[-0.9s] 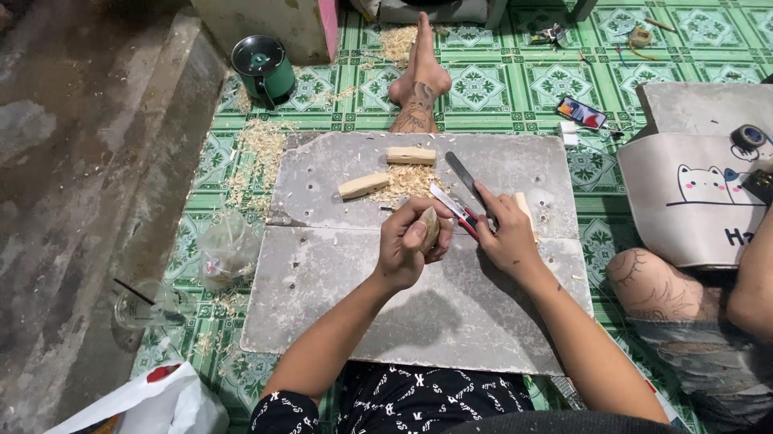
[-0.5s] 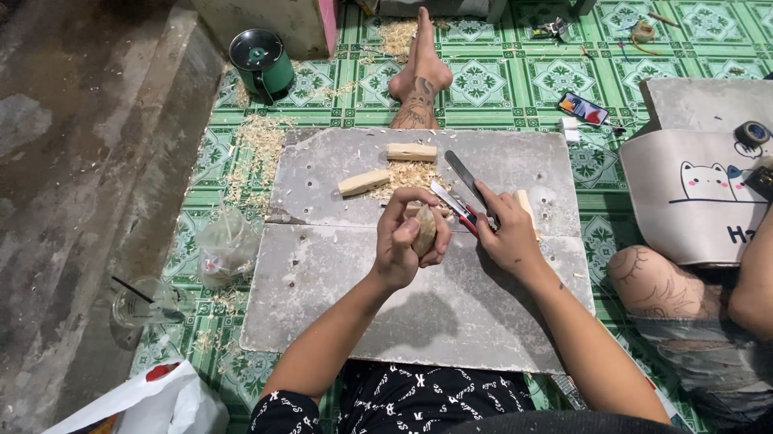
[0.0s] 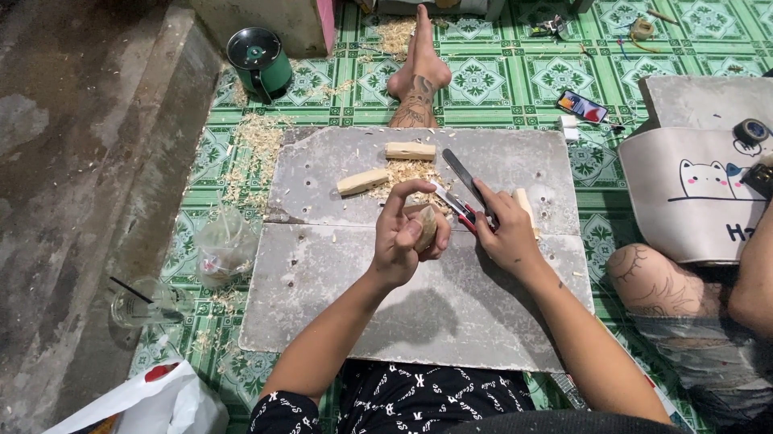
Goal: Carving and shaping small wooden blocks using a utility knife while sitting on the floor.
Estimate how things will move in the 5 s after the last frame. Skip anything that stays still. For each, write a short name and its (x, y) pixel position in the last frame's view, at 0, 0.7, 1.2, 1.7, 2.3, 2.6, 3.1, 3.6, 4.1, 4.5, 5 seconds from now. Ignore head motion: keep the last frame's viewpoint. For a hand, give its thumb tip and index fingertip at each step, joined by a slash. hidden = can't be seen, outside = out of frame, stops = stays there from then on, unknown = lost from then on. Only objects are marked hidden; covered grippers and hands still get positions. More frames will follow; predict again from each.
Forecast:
tapered carved wooden piece: (424, 228) (435, 224) (436, 223) (420, 210) (420, 212) (419, 211) (420, 208) (423, 205) (470, 232) (503, 271) (506, 273)
flat dark metal file: (465, 180) (469, 179) (463, 182) (462, 182) (461, 183) (462, 185) (463, 185) (463, 186) (500, 164) (507, 159) (500, 157)
left hand: (420, 219)/(432, 191) (456, 236)/(451, 209) (461, 238)/(445, 215) (420, 200)/(432, 187) (416, 200)/(428, 186) (415, 200)/(427, 186) (416, 197)/(426, 179) (421, 198)/(434, 176) (474, 237)/(474, 222) (512, 279)/(514, 264) (513, 281)/(515, 267)
right hand: (479, 214)/(473, 180) (486, 207)/(476, 181) (482, 209)/(472, 183) (483, 209)/(473, 183) (481, 210)/(471, 186) (480, 209)/(470, 186) (481, 211)/(471, 187) (481, 212)/(470, 188) (507, 190)/(506, 159) (513, 186)/(514, 158) (505, 184)/(504, 154)

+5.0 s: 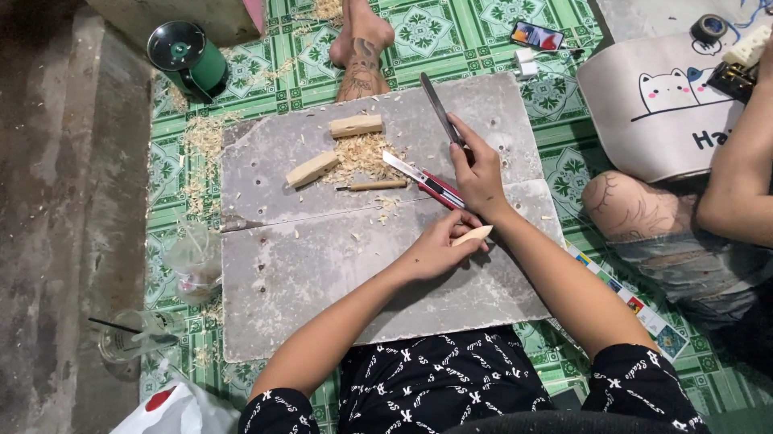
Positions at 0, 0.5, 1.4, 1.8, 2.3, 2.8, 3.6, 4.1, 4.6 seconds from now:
tapered carved wooden piece: (473, 235) (473, 235) (476, 237) (476, 237) (466, 224) (493, 271) (402, 178) (399, 180) (393, 175)
flat dark metal file: (443, 116) (440, 117) (447, 112) (447, 111) (466, 103) (428, 142) (448, 120) (404, 161) (404, 162)
left hand: (481, 242)/(482, 227) (480, 239)/(481, 225) (483, 243)/(485, 228) (483, 242)/(485, 227) (471, 230)/(475, 210) (495, 278)/(519, 261) (404, 172)/(418, 169) (411, 176)/(418, 179) (403, 168)/(407, 173)
right hand: (455, 144)/(446, 112) (454, 145)/(446, 113) (461, 142)/(454, 111) (462, 141)/(455, 111) (475, 134)/(470, 105) (441, 167)/(436, 145) (463, 143)/(453, 121) (420, 176)/(407, 161) (426, 176)/(411, 160)

